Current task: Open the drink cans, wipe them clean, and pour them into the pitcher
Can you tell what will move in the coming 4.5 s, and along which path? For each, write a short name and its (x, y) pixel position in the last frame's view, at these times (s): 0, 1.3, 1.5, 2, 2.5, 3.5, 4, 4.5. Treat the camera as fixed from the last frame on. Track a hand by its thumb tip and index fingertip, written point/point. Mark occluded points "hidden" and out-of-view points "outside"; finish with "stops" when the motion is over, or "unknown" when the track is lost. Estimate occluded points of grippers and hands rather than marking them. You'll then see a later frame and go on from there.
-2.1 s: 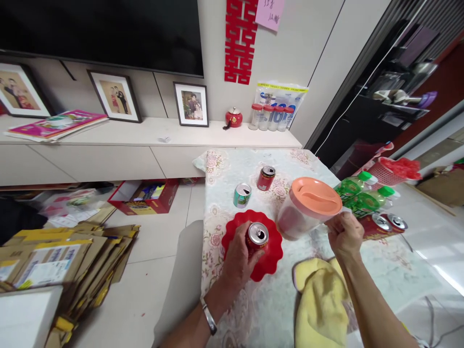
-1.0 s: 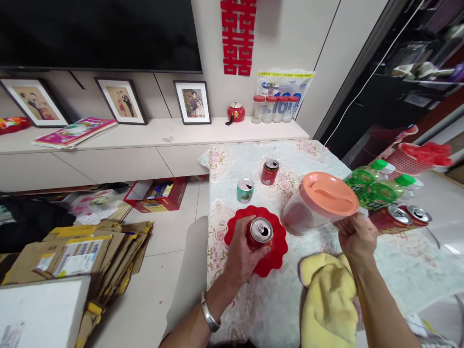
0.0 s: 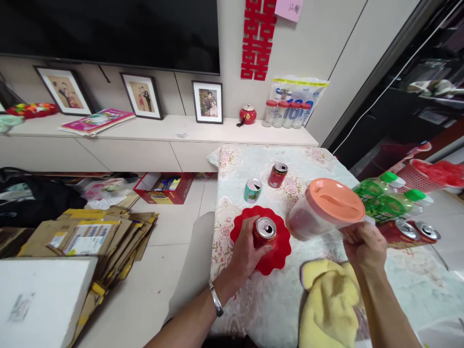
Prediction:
clear pitcher with orange lid: (323, 210) (304, 234) (300, 233) (298, 232) stops
right hand: (359, 221)/(364, 240) (341, 236)/(353, 240) (336, 235)/(350, 237) (333, 232)/(348, 237) (330, 230)/(345, 235) unknown

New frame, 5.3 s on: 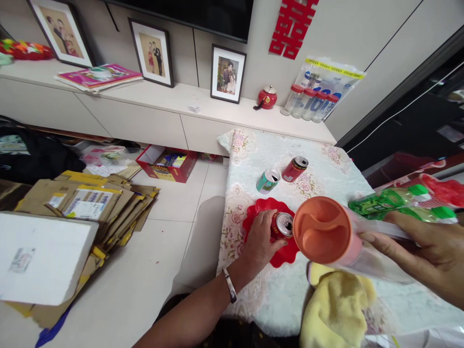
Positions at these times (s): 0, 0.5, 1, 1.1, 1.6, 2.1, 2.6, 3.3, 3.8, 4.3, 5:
clear pitcher with orange lid: (339, 236) (339, 236) (360, 207) (356, 201) (337, 198) stops
yellow towel: (337, 306) (337, 306) (337, 306) (337, 306) (337, 306) (337, 306) (335, 277) (311, 275) (314, 287) (312, 287) (316, 279)

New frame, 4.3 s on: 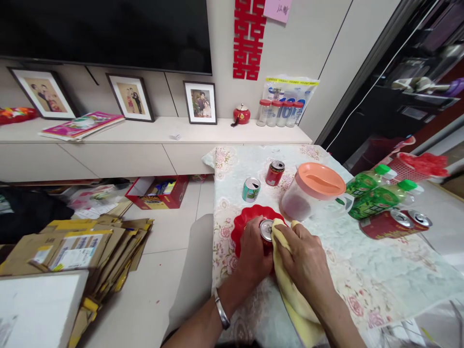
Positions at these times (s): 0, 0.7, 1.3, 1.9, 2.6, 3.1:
yellow towel: (291, 282) (291, 273) (285, 272) (279, 282) (278, 280) (277, 279)
left hand: (275, 247)/(264, 219) (274, 244)/(267, 218) (271, 244)/(266, 217) (268, 240)/(253, 217) (260, 242)/(254, 218) (276, 238)/(263, 220)
right hand: (283, 239)/(277, 234) (288, 238)/(286, 229) (276, 214)/(271, 217) (270, 229)/(265, 223) (265, 220)/(263, 222) (280, 235)/(273, 224)

